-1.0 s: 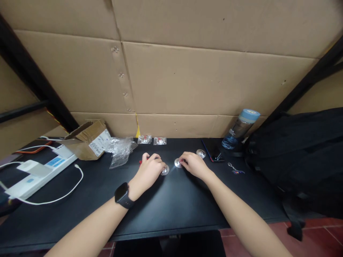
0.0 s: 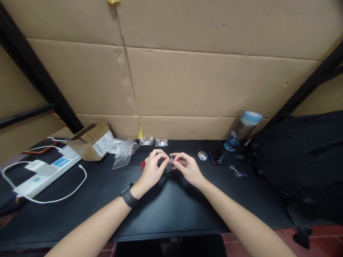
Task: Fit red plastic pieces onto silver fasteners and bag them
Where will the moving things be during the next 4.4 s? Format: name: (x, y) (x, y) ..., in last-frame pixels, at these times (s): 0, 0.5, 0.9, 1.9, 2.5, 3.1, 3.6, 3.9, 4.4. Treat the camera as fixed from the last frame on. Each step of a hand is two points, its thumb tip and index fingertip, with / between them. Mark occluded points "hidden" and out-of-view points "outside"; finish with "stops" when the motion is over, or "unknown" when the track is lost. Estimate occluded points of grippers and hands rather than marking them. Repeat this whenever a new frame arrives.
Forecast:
silver disc with red piece: (170, 161) (176, 159) (178, 157) (193, 165) (189, 171) (184, 170) hidden hidden hidden
silver disc with red piece: (172, 161) (177, 159) (180, 157) (194, 164) (190, 170) (184, 169) (180, 162) (178, 158) (179, 159)
small clear plastic bag: (123, 158) (123, 158) (127, 151) (183, 165) (179, 163) (176, 160) (175, 159) (178, 160) (182, 166)
left hand: (168, 159)/(169, 160) (157, 157)/(155, 155) (124, 163)/(123, 164) (175, 185)/(181, 179) (181, 187)/(187, 176) (179, 188)/(187, 177) (178, 188)/(185, 175) (178, 186)/(184, 177) (167, 165)/(176, 160)
right hand: (176, 162)/(176, 161) (179, 157)/(176, 153) (180, 157)/(178, 153) (194, 171)/(191, 163) (190, 177)/(188, 171) (187, 174)/(184, 168) (180, 166)/(181, 161) (179, 160)/(181, 157) (188, 163)/(185, 159)

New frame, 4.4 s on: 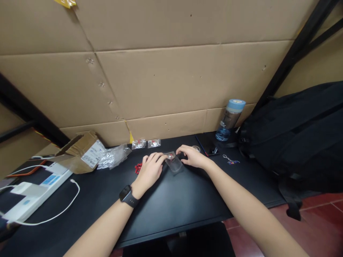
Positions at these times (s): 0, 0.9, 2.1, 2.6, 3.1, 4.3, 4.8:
silver disc with red piece: (170, 156) (169, 159) (167, 143) stops
small clear plastic bag: (174, 163) (169, 160) (166, 143) stops
silver disc fastener: (196, 148) (196, 148) hidden hidden (195, 149) (197, 150) (169, 158)
right hand: (181, 159)/(177, 155) (176, 158)/(172, 156) (172, 143)/(169, 141) (176, 142)/(174, 137) (196, 151)/(194, 144) (198, 153)/(194, 147) (170, 167)/(170, 152)

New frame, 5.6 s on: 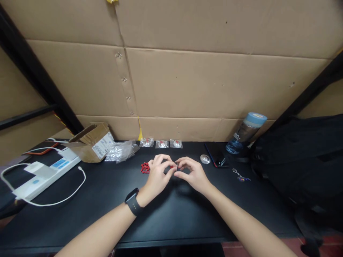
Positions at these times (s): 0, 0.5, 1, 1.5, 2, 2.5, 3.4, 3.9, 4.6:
silver disc fastener: (177, 166) (176, 169) (180, 174) (189, 173) stops
small red plastic piece: (175, 167) (177, 170) (185, 172) (190, 170) (190, 170) (190, 170) hidden hidden hidden
silver disc fastener: (205, 159) (205, 159) (205, 159) (202, 159) (205, 159) (199, 153) (175, 166) stops
small red plastic piece: hidden hidden hidden hidden (163, 166) (170, 164) (172, 166) stops
left hand: (174, 167)/(175, 168) (176, 169)/(176, 170) (161, 165)/(165, 164) (145, 172)/(146, 173) (163, 166)/(162, 165) (168, 163)/(168, 164) (172, 166)/(174, 167) stops
right hand: (176, 174)/(179, 170) (180, 170)/(179, 174) (188, 172)/(189, 175) (200, 163)/(196, 155) (205, 162)/(202, 153) (202, 159)/(199, 150) (175, 176)/(176, 162) (174, 176)/(176, 163) (174, 176)/(177, 165)

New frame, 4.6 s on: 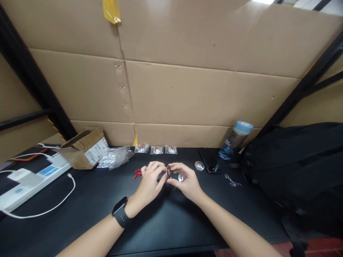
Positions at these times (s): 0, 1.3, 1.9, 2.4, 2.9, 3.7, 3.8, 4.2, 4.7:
silver disc fastener: (181, 177) (181, 177) (181, 177) (181, 177) (181, 177) (183, 180) (183, 179) (181, 178) (174, 170)
silver disc fastener: (169, 172) (169, 174) (169, 176) (166, 176) (165, 179) (164, 183) (163, 184) (167, 178) (166, 168)
small red plastic piece: (167, 172) (168, 174) (170, 176) (169, 175) (170, 178) (162, 182) (162, 182) (164, 177) (162, 168)
left hand: (166, 173)/(168, 174) (166, 172)/(166, 177) (167, 174)/(168, 176) (169, 181)/(171, 169) (164, 184)/(170, 175) (164, 180)/(165, 182) (163, 179)/(164, 182) (164, 174)/(164, 177) (163, 168)/(164, 169)
right hand: (168, 182)/(171, 171) (173, 176)/(170, 173) (173, 177)/(170, 177) (174, 176)/(171, 177) (176, 178)/(175, 179) (185, 179)/(181, 179) (186, 178)/(182, 179) (183, 175)/(182, 177) (179, 169)/(178, 169)

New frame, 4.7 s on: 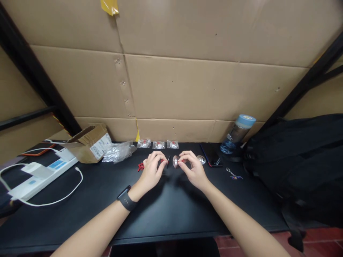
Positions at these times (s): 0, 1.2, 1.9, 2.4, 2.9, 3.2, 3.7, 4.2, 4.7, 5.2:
silver disc fastener: (176, 161) (175, 164) (184, 156) (191, 166) (188, 169) (183, 170) (181, 166) hidden hidden hidden
silver disc fastener: (168, 161) (175, 164) (183, 156) (189, 167) (186, 170) (182, 171) (180, 167) hidden hidden hidden
small red plastic piece: (164, 161) (171, 165) (180, 158) hidden hidden hidden hidden hidden hidden hidden
small clear plastic bag: hidden hidden (158, 149) (176, 162) (175, 163) (174, 162) (174, 163) (175, 171) (174, 169) (173, 163)
left hand: (165, 161)/(166, 163) (137, 152)/(134, 144) (157, 160)/(161, 160) (176, 183)/(181, 175) (177, 186)/(184, 176) (177, 186)/(183, 177) (176, 186)/(184, 178) (172, 188)/(178, 184) (169, 172)/(170, 170) (167, 167)/(167, 159)
right hand: (180, 162)/(179, 162) (175, 170)/(175, 159) (184, 161)/(183, 152) (189, 173)/(186, 166) (184, 177)/(184, 166) (186, 176)/(183, 168) (182, 172)/(183, 164) (177, 169)/(178, 160) (178, 171)/(176, 168) (181, 166)/(180, 160)

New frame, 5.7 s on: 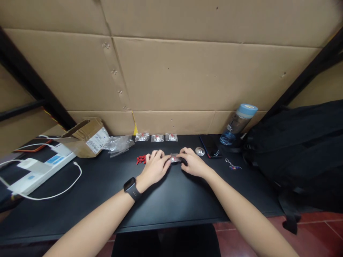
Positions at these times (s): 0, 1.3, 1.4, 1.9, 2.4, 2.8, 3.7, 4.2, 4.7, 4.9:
small clear plastic bag: (175, 158) (175, 153) (174, 154) (182, 139) (183, 136) stops
silver disc fastener: (200, 151) (200, 151) (200, 151) (200, 151) (199, 152) (200, 151) (190, 151) (165, 154) stops
small red plastic piece: hidden hidden hidden hidden hidden (158, 157) (160, 152) (163, 155) (165, 156) (166, 156)
left hand: (170, 162)/(171, 158) (161, 155)/(160, 157) (153, 150)/(152, 152) (147, 157)/(148, 155) (152, 159)/(150, 160) (160, 158)/(159, 159) (160, 152)/(161, 153) (164, 155)/(165, 156) stops
right hand: (182, 163)/(175, 159) (180, 155)/(177, 150) (179, 155)/(176, 152) (187, 139)/(182, 139) (197, 150)/(193, 142) (201, 156)/(196, 148) (189, 156)/(186, 148) (164, 163)/(166, 152) (164, 164)/(169, 158) (165, 163)/(169, 159)

